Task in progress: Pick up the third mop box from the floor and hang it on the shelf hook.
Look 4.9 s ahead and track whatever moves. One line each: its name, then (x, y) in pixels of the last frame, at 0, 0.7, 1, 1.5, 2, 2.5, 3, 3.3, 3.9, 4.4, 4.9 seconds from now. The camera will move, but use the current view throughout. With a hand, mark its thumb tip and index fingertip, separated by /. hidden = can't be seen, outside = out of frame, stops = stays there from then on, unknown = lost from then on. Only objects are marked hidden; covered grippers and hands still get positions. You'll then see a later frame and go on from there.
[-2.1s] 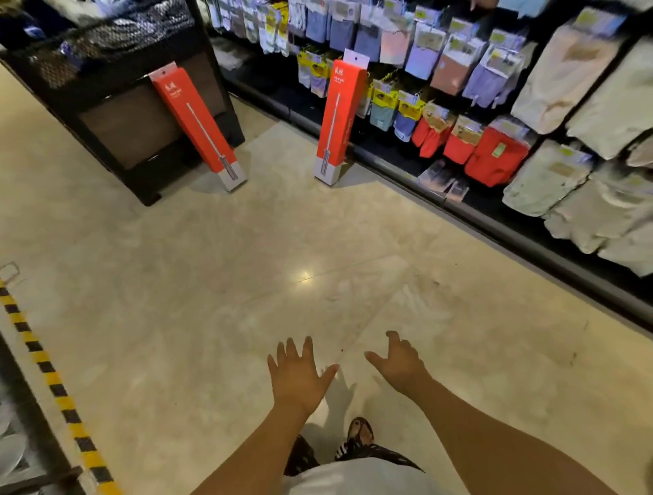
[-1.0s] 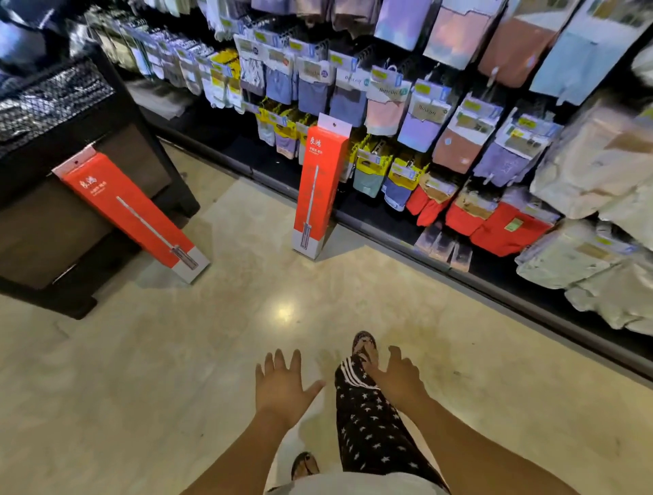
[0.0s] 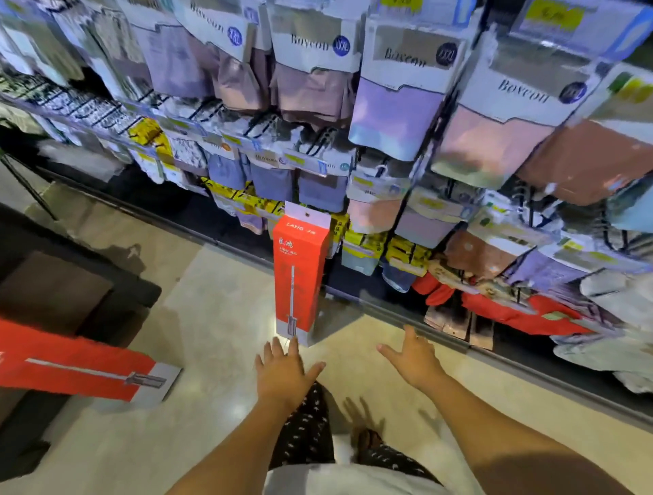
tall red and white mop box: (299, 274) (312, 269) (316, 274) (312, 276) (298, 312) (316, 410) (336, 494) outside outside outside outside
left hand: (324, 356)/(291, 332) (281, 227)/(266, 220) (291, 227)/(278, 211) (290, 240)/(279, 209) (262, 278)/(268, 226) (279, 444)/(321, 323) outside outside unknown
right hand: (377, 342)/(404, 326) (290, 241)/(320, 232) (290, 243)/(318, 225) (287, 241)/(320, 218) (270, 288)/(328, 263) (288, 444)/(408, 437) outside outside unknown

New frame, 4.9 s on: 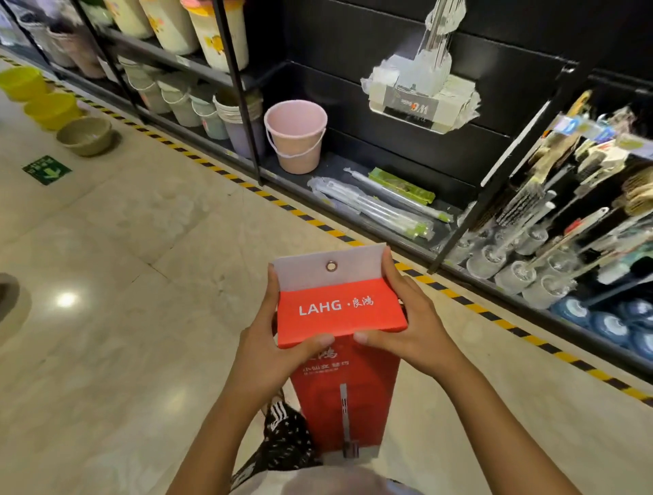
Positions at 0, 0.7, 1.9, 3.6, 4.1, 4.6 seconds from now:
tall red and white mop box: (340, 362) (240, 124) outside outside outside outside
left hand: (335, 332)/(272, 259) (238, 84)/(209, 23) outside outside outside outside
right hand: (353, 334)/(386, 243) (246, 75)/(293, 26) outside outside unknown

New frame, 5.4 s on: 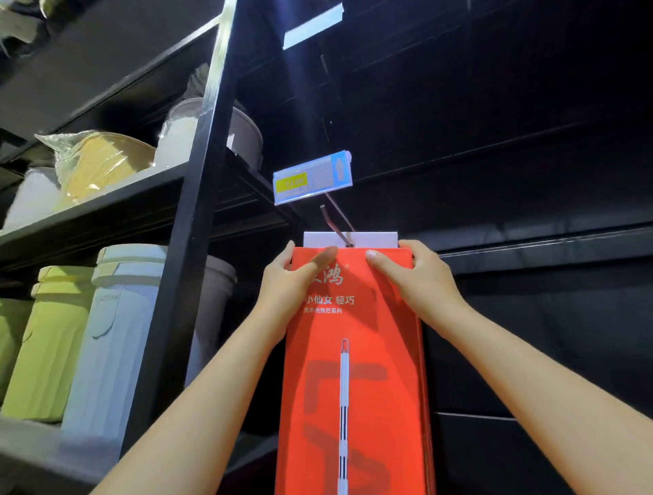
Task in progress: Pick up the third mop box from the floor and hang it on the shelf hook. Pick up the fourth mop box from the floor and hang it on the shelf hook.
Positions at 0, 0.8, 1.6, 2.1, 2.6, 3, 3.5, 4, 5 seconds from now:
tall red and white mop box: (352, 398) (341, 459) outside outside outside outside hidden hidden hidden
left hand: (340, 248)/(293, 238) (317, 330)/(323, 333) (316, 331)/(326, 343) (316, 327)/(322, 344) (317, 440)/(259, 390) unknown
right hand: (365, 249)/(385, 248) (361, 319)/(406, 308) (355, 317)/(395, 314) (349, 322)/(389, 323) outside unknown

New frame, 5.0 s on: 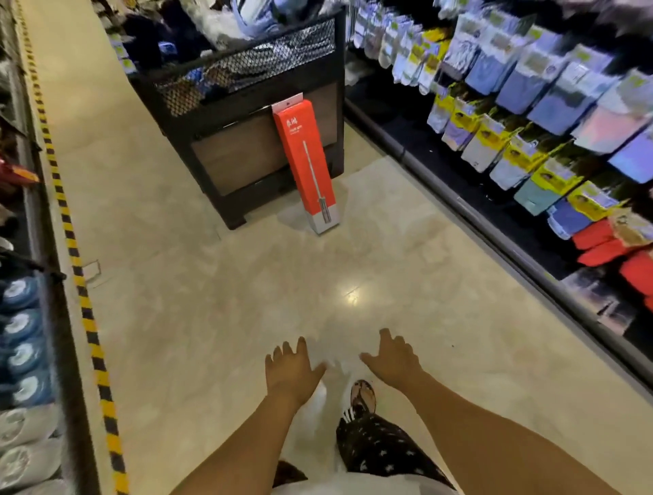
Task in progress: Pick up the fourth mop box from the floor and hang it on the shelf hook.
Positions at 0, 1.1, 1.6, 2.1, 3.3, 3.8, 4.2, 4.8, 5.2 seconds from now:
tall red and white mop box: (307, 163) (307, 163) (307, 163) (307, 163) (308, 159) (298, 129) (276, 127) (231, 258) (217, 361)
left hand: (326, 358)/(299, 333) (300, 163)/(281, 164) (323, 100)/(303, 105) (300, 104)/(279, 115) (304, 109)/(282, 115) (304, 58)/(273, 63) (276, 35)/(231, 32) (203, 162)/(100, 188) (140, 321)/outside
right hand: (360, 351)/(382, 333) (310, 160)/(326, 159) (348, 94)/(360, 97) (319, 99)/(332, 105) (304, 113)/(305, 104) (302, 65)/(290, 50) (271, 37)/(242, 19) (201, 149)/(130, 133) (126, 291)/outside

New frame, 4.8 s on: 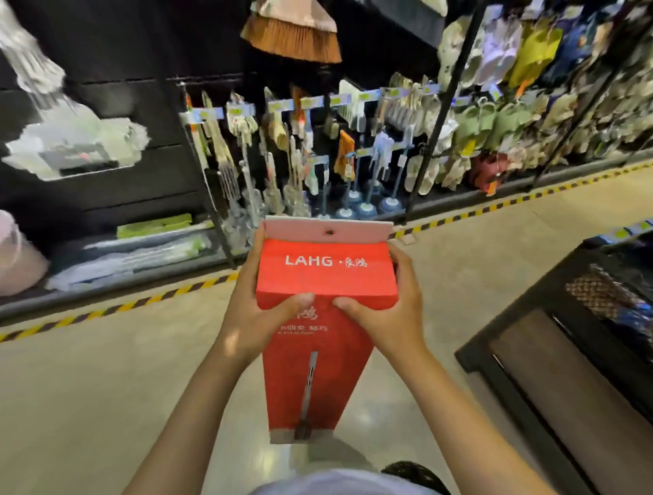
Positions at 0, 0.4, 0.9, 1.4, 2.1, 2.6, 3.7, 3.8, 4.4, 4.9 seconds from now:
tall red and white mop box: (316, 337) (230, 321) (197, 237) (128, 221) outside outside outside outside outside outside
left hand: (313, 297)/(268, 223) (173, 256)/(109, 203) (145, 129)/(88, 110) (45, 134)/outside outside outside outside outside outside unknown
right hand: (334, 295)/(377, 239) (199, 247)/(236, 186) (168, 141)/(185, 103) (58, 127)/(67, 83) outside outside outside outside outside outside

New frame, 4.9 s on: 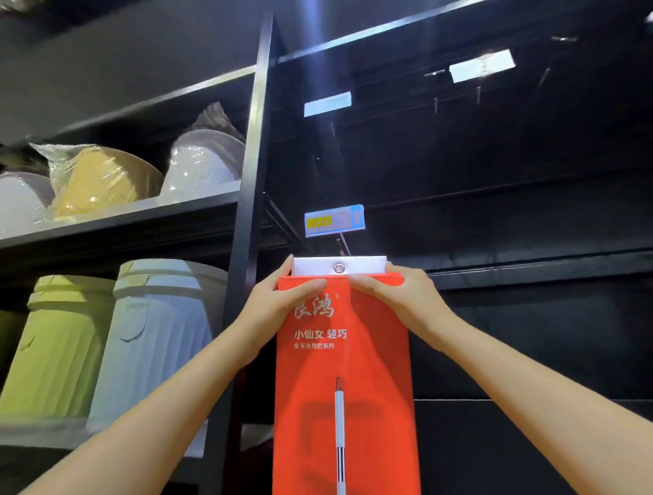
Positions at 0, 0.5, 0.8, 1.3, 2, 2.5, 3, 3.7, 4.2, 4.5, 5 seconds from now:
tall red and white mop box: (345, 403) (344, 332) (342, 315) (348, 326) (345, 405) (343, 436) (343, 468) (332, 460) (326, 463) (329, 460) (365, 460)
left hand: (333, 287)/(328, 268) (332, 249)/(329, 244) (325, 243)/(328, 237) (334, 258)/(332, 250) (326, 342)/(318, 325) (319, 344)/(319, 336) (323, 376)/(319, 374) (318, 417)/(341, 433) (312, 434)/(340, 453) (338, 445)/(278, 398) (415, 471)/(358, 401)
right hand: (350, 276)/(353, 279) (352, 244)/(355, 255) (352, 235)/(356, 236) (350, 253)/(355, 263) (368, 345)/(381, 340) (368, 348)/(394, 343) (378, 451)/(397, 421) (414, 475)/(409, 478) (412, 469)/(407, 472) (417, 473)/(409, 473) (406, 465)/(410, 465)

